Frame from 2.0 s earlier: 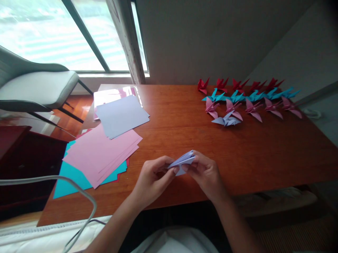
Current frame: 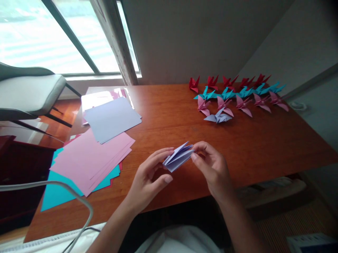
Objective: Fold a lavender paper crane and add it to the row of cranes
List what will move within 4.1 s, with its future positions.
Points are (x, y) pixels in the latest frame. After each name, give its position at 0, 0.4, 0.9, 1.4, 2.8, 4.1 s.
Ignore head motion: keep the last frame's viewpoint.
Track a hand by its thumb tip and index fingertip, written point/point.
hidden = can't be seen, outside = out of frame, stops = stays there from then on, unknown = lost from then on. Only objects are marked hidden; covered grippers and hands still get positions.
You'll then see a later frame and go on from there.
partly folded lavender paper crane: (177, 157) (174, 166) (176, 170) (174, 164) (175, 164) (174, 157)
left hand: (172, 173)/(175, 155) (169, 163)/(171, 153) (173, 176)/(169, 169) (173, 169)/(166, 165) (174, 171)/(169, 162) (165, 166)/(163, 162)
right hand: (192, 154)/(191, 154) (189, 159)/(188, 161) (190, 159)/(189, 161) (190, 156)/(187, 154) stops

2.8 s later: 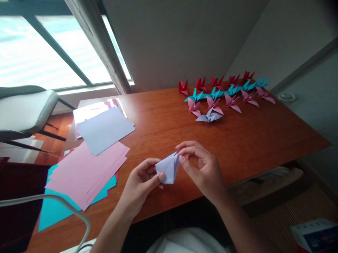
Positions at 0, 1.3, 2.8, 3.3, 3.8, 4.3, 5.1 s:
partly folded lavender paper crane: (168, 169) (167, 161) (173, 165) (169, 165) (170, 166) (170, 166) (167, 163)
left hand: (168, 175)/(164, 166) (160, 172)/(158, 168) (160, 174)/(167, 164) (161, 174)/(164, 168) (160, 174)/(165, 168) (161, 174)/(165, 167) (163, 175)/(166, 170)

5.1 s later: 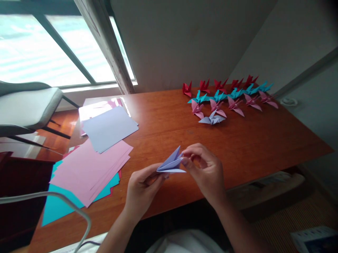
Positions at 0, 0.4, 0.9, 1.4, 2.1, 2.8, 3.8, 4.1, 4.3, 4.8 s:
right hand: (182, 159)/(183, 157) (180, 158)/(180, 159) (180, 158)/(181, 160) (178, 158)/(181, 158) (178, 158)/(179, 158) (176, 157)/(179, 156) (175, 158)/(182, 149) (176, 155)/(175, 151) (176, 158)/(178, 153) (177, 157)/(180, 150)

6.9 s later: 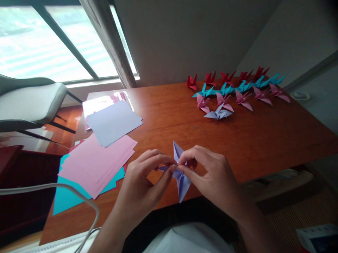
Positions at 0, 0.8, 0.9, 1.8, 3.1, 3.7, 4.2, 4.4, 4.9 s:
partly folded lavender paper crane: (180, 173) (178, 171) (178, 171) (180, 174) (183, 179) (189, 174) (182, 167) (181, 167) (180, 165)
left hand: (173, 166)/(179, 169) (173, 168)/(179, 165) (172, 166)/(179, 167) (175, 170)/(179, 168) (175, 177)/(172, 183) (156, 166)/(158, 171) (181, 188)/(168, 149) (184, 182)/(175, 152) (181, 174)/(178, 163)
right hand: (178, 167)/(182, 168) (185, 165)/(183, 169) (186, 165)/(183, 169) (186, 168)/(184, 171) (184, 171)/(180, 176) (191, 164)/(187, 169) (189, 158)/(192, 155) (189, 158)/(191, 155) (188, 162)/(188, 160)

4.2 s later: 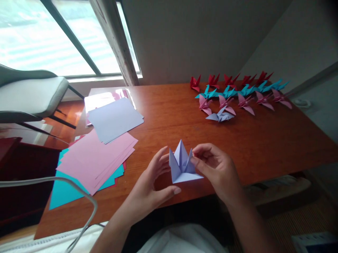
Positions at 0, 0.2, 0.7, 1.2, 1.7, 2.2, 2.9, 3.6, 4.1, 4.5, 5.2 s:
partly folded lavender paper crane: (182, 167) (181, 167) (180, 165) (180, 165) (181, 165) (183, 169) (188, 174) (190, 177) (186, 181) (187, 182) (184, 184)
left hand: (180, 188)/(169, 149) (183, 182)/(176, 152) (180, 175)/(178, 163) (182, 174)/(179, 169) (179, 170)/(181, 169) (180, 173)/(184, 174) (182, 176)/(187, 178) (182, 175)/(188, 155) (181, 168)/(186, 165) (180, 172)/(181, 170) (179, 171)/(177, 170)
right hand: (190, 159)/(193, 155) (190, 159)/(192, 156) (189, 162)/(189, 160) (183, 171)/(184, 156) (183, 169)/(186, 173) (184, 166)/(182, 168) (188, 160)/(186, 164) (187, 161)/(186, 166) (182, 168)/(182, 171) (180, 172)/(184, 174) (177, 174)/(181, 175)

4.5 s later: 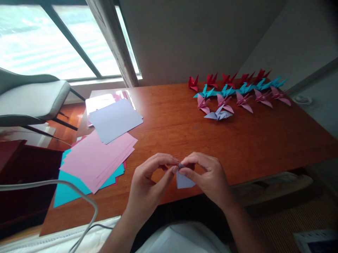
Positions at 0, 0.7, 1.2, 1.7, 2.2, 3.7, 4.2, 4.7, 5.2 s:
partly folded lavender paper crane: (184, 179) (181, 180) (179, 180) (179, 180) (184, 171) (175, 159) (175, 156) (178, 154) (173, 154)
left hand: (177, 169)/(179, 167) (176, 168)/(175, 168) (175, 170)/(173, 168) (175, 165)/(173, 169) (181, 174)/(183, 178) (181, 167)/(179, 169) (177, 165)/(178, 166) (180, 168)/(184, 164) (173, 167)/(179, 158)
right hand: (178, 169)/(181, 171) (174, 171)/(179, 173) (174, 170)/(177, 171) (173, 170)/(177, 171) (180, 163)/(181, 165) (182, 162)/(184, 168) (182, 162)/(183, 164) (185, 159)/(181, 159) (176, 168)/(176, 156)

